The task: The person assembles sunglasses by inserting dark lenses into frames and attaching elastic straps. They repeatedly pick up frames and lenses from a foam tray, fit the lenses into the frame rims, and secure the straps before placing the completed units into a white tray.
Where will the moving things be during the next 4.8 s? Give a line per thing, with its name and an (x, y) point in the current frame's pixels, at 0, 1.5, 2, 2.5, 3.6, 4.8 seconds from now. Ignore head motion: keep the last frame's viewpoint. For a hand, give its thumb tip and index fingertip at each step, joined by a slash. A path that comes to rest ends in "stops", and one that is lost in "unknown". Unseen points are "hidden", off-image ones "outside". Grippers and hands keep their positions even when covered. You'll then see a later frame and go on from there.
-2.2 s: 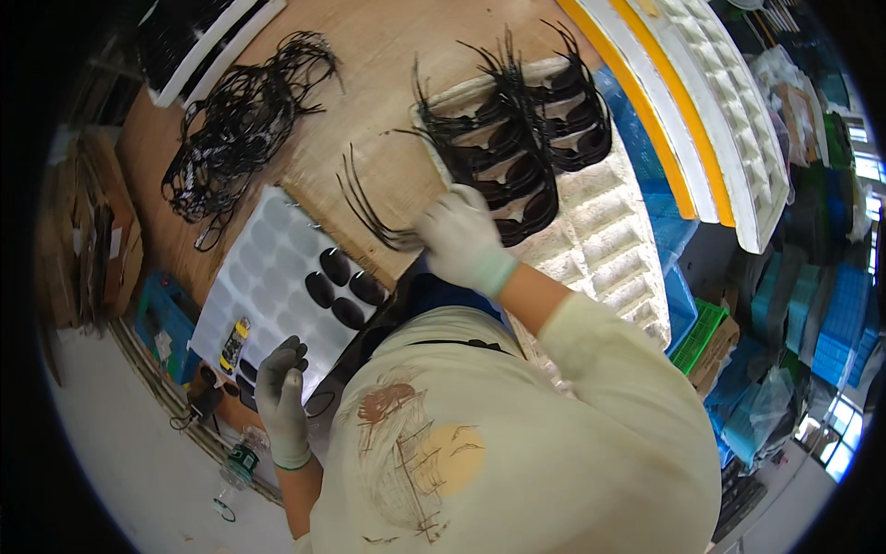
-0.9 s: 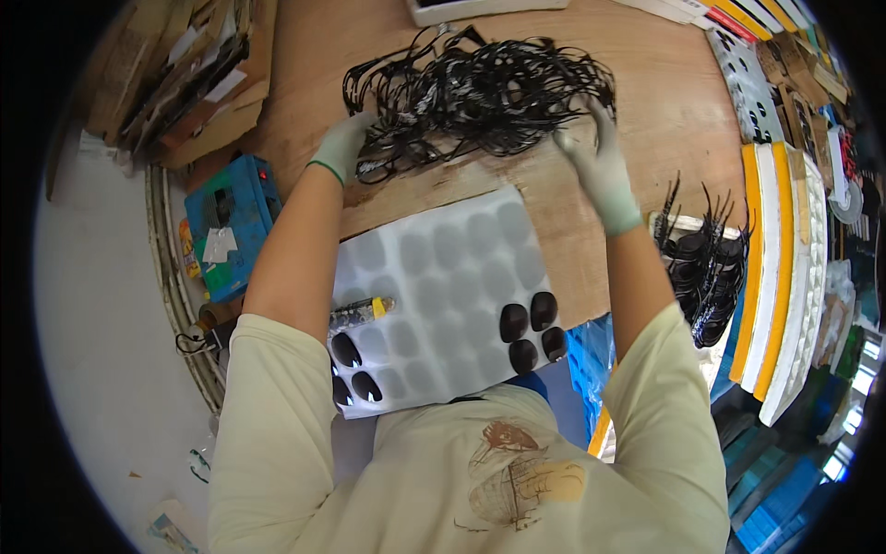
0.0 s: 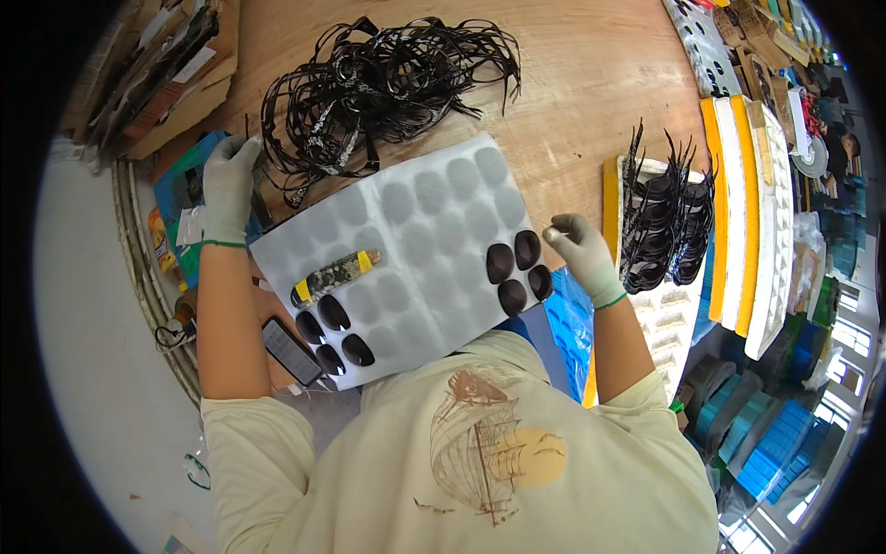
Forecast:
black sunglass frame with patterned arms: hidden (284, 204) (282, 162) (242, 183) (408, 393) (413, 411)
dark sunglass lens: (526, 249) (526, 249) (527, 249) (559, 206) (419, 452) (419, 505)
left hand: (255, 137)/(255, 139) (268, 302)/(270, 287) (278, 119)/(291, 115) (260, 212)/(257, 204) (400, 431)/(402, 409) (416, 465)/(406, 453)
right hand: (544, 233)/(554, 221) (540, 269)/(551, 271) (529, 251)/(546, 240) (561, 206)/(556, 206) (429, 392)/(419, 390) (430, 459)/(434, 428)

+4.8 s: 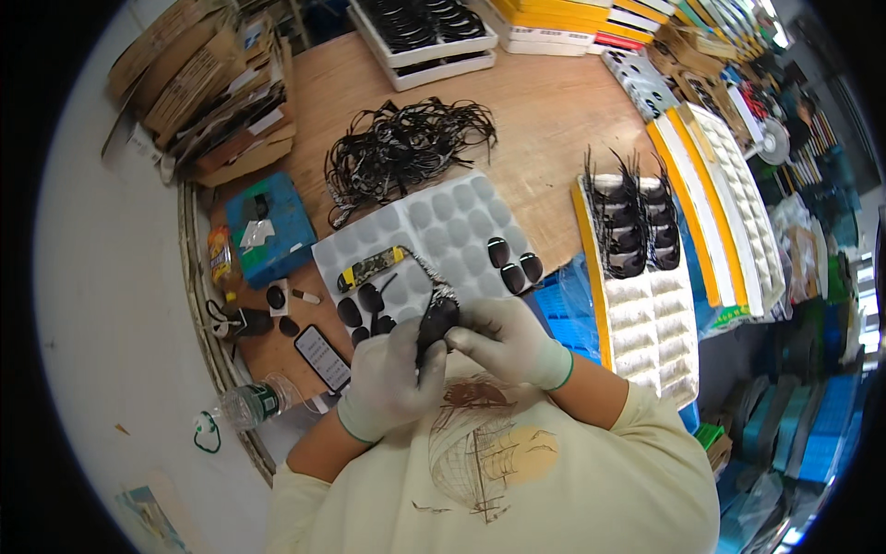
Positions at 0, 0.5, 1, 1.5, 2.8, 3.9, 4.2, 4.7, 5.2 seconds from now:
black sunglass frame with patterned arms: (436, 319) (499, 249) (508, 250) (440, 302) (432, 326) (541, 219) stops
black sunglass frame with patterned arms: hidden hidden hidden hidden (325, 221) (304, 134) (328, 225) (404, 330) (400, 373)
dark sunglass lens: (438, 323) (502, 254) hidden hidden hidden hidden hidden hidden hidden
dark sunglass lens: (370, 298) (369, 300) (360, 298) (426, 300) (426, 332) hidden hidden hidden hidden
dark sunglass lens: (498, 251) (498, 251) (498, 251) (498, 251) (498, 251) (497, 249) (500, 255) (416, 335) (412, 374)
left hand: (437, 350)/(429, 325) (369, 301)/(351, 290) (368, 297)/(352, 295) (406, 299)/(404, 296) (416, 354)/(420, 343) (310, 146)/(306, 151) (339, 241)/(335, 230) (405, 361)/(414, 351) (411, 401)/(413, 391)
right hand: (450, 342)/(452, 316) (516, 270)/(491, 246) (540, 289)/(522, 254) (454, 333)/(431, 301) (435, 359)/(441, 347) (502, 268)/(504, 240) (497, 270)/(497, 254) (437, 329)/(424, 311) (439, 356)/(422, 364)

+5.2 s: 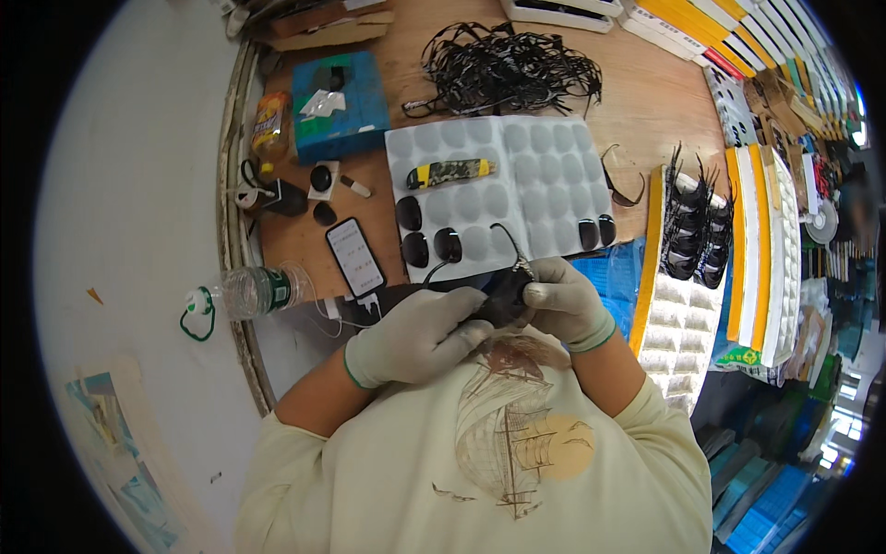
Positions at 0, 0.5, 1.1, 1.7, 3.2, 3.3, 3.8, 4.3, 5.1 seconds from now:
black sunglass frame with patterned arms: (504, 291) (493, 291) (506, 292) (516, 243) (478, 273) (477, 272) (532, 266) (562, 250) (507, 262)
yellow and camouflage utility knife: (450, 172) (450, 172) (450, 172) (450, 172) (450, 172) (450, 172) (450, 172) (448, 176) (457, 208)
dark sunglass lens: (505, 296) (501, 295) (520, 301) (507, 266) hidden hidden hidden hidden hidden
dark sunglass lens: (408, 212) (408, 212) (408, 212) (404, 217) (488, 287) (486, 285) (536, 285) (558, 268) (514, 277)
left hand: (483, 328)/(482, 318) (483, 321)/(478, 311) (497, 335)/(499, 291) (403, 208)/(379, 215) (470, 289)/(464, 290) (474, 289)/(470, 289) (523, 295)/(525, 273) (437, 188)/(426, 178) (498, 272)/(495, 262)
right hand: (531, 285)/(500, 289) (522, 288)/(501, 299) (512, 324)/(510, 319) (533, 284)/(518, 256) (507, 311)/(496, 302) (506, 306)/(502, 304) (527, 302)/(522, 293) (567, 287)/(552, 262) (510, 297)/(500, 282)

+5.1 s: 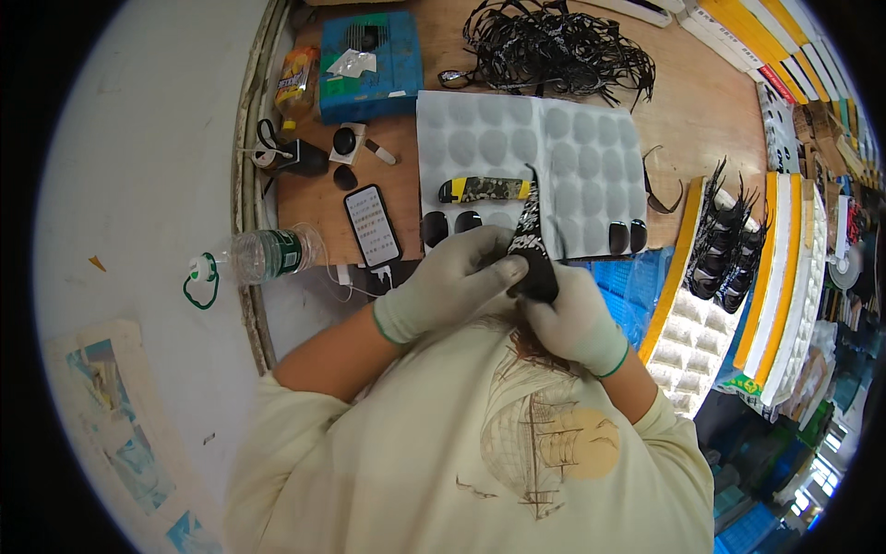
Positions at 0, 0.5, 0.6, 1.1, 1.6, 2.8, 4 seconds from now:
black sunglass frame with patterned arms: (532, 266) (537, 240) (554, 242) (650, 202) (657, 195) stops
black sunglass frame with patterned arms: (457, 79) (457, 79) (457, 79) (462, 27) outside (533, 301) (564, 323)
dark sunglass lens: (536, 278) (549, 251) (570, 251) hidden hidden hidden hidden
dark sunglass lens: (638, 235) (638, 235) (638, 235) (638, 235) (638, 235) (533, 307) (562, 329)
left hand: (520, 273)/(518, 259) (524, 241)/(526, 233) (544, 252)/(540, 240) (514, 42)/(483, 31) (489, 4)/outside (507, 329)/(516, 311) (524, 366)/(540, 320)
right hand: (529, 298)/(521, 279) (532, 293)/(524, 266) (539, 283)/(529, 260) (646, 209)/(647, 201) (642, 207)/(652, 200) (561, 300)/(531, 302) (551, 354)/(554, 359)

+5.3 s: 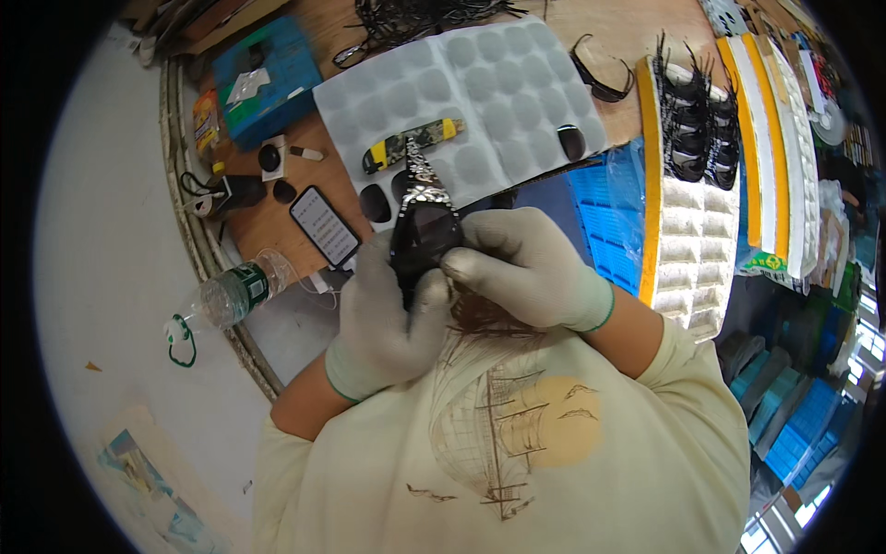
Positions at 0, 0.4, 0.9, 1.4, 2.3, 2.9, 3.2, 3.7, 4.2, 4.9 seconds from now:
black sunglass frame with patterned arms: (422, 233) (408, 216) (528, 205) (485, 215) (477, 220) (450, 202) (479, 238) (501, 196) (448, 149) (440, 151)
dark sunglass lens: (424, 240) (399, 229) (509, 237) (487, 236) (505, 234) hidden hidden hidden (437, 114) (426, 119)
dark sunglass lens: (374, 202) (374, 202) (374, 202) (374, 202) (422, 203) (452, 203) (492, 247) (508, 192) (464, 186) (460, 187)
left hand: (438, 277)/(407, 224) (404, 254)/(406, 218) (515, 241)/(515, 191) (473, 253)/(479, 207) (395, 202)/(399, 189) (419, 215)/(430, 206) (460, 271)/(449, 265) (472, 235)/(468, 237) (448, 211)/(452, 193) (450, 215)/(446, 225)
right hand: (452, 261)/(458, 270) (567, 205)/(570, 198) (577, 198)/(568, 142) (499, 240)/(482, 161) (496, 247)/(467, 169) (495, 230)/(478, 235) (516, 273)/(490, 259) (503, 239)/(500, 221) (483, 222)/(490, 217) (485, 225)/(493, 225)

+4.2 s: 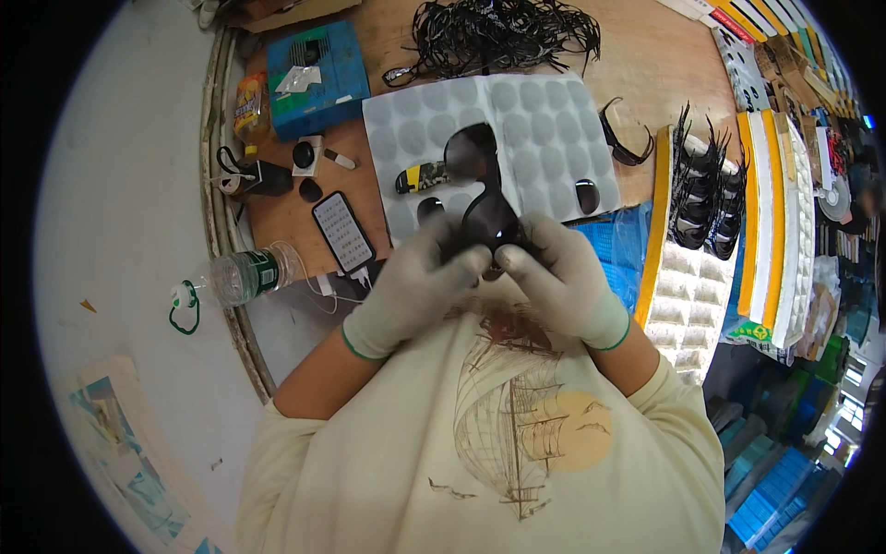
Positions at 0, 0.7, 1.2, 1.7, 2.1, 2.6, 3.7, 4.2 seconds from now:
black sunglass frame with patterned arms: (483, 187) (477, 188) (498, 280) (501, 226) (491, 233) (471, 310) (605, 143) (610, 139)
dark sunglass lens: (471, 150) (460, 148) (480, 181) (502, 216) (497, 227) (509, 315) hidden hidden
dark sunglass lens: (490, 222) (487, 221) hidden hidden hidden (427, 310) hidden hidden
left hand: (474, 242)/(478, 226) (477, 246)/(470, 254) (483, 283)/(488, 243) (478, 256)/(487, 255) (469, 267)/(458, 267) (427, 329)/(414, 296) (529, 230)/(520, 210) (465, 266)/(460, 249)
right hand: (504, 257)/(508, 254) (504, 260)/(509, 261) (523, 287)/(522, 279) (520, 217)/(502, 247) (498, 268)/(505, 261) (539, 333)/(530, 296) (602, 146)/(601, 146) (602, 142)/(603, 140)

